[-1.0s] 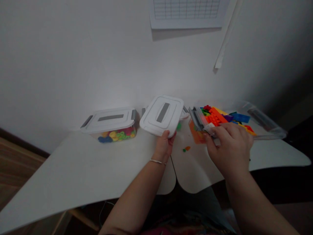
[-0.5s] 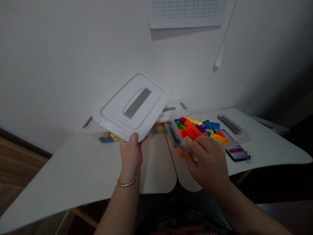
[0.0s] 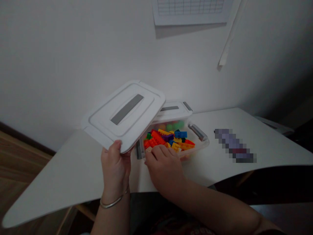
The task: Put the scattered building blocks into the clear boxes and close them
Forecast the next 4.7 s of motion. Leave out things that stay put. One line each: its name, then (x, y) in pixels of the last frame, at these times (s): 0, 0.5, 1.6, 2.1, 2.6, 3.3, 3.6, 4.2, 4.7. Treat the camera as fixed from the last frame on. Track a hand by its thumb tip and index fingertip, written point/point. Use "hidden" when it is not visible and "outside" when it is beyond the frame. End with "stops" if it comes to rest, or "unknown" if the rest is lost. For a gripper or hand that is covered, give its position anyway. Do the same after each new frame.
white lid with grey handle: (127, 111) (132, 118) (164, 135) (164, 133) (168, 141) (166, 139) stops
clear box of colourful building bricks: (171, 143) (169, 144) (165, 161) (165, 157) (168, 164) (166, 162) stops
left hand: (124, 139)/(121, 130) (120, 143)/(119, 137) (138, 146)/(139, 133) unknown
right hand: (147, 159)/(147, 158) (137, 158)/(137, 153) (197, 142)/(196, 131) (195, 140)/(193, 132) (199, 140)/(198, 135) (193, 137)/(194, 129) (192, 140)/(192, 126) (194, 139)/(189, 127) (199, 141)/(195, 130)

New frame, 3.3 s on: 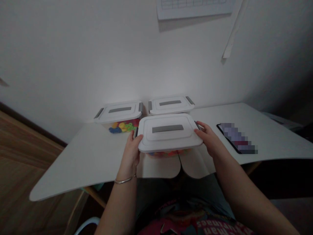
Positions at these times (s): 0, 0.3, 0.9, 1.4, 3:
lidded clear box of rounded colourful toys: (121, 117) (121, 117) (121, 117) (121, 117) (131, 113)
left hand: (143, 134)/(139, 127) (144, 136)/(140, 123) (146, 136)/(143, 124) (132, 137)/(142, 128) (135, 121)/(132, 115)
right hand: (194, 128)/(195, 122) (193, 131)/(193, 118) (194, 130)/(190, 119) (200, 132)/(196, 123) (196, 132)/(197, 124)

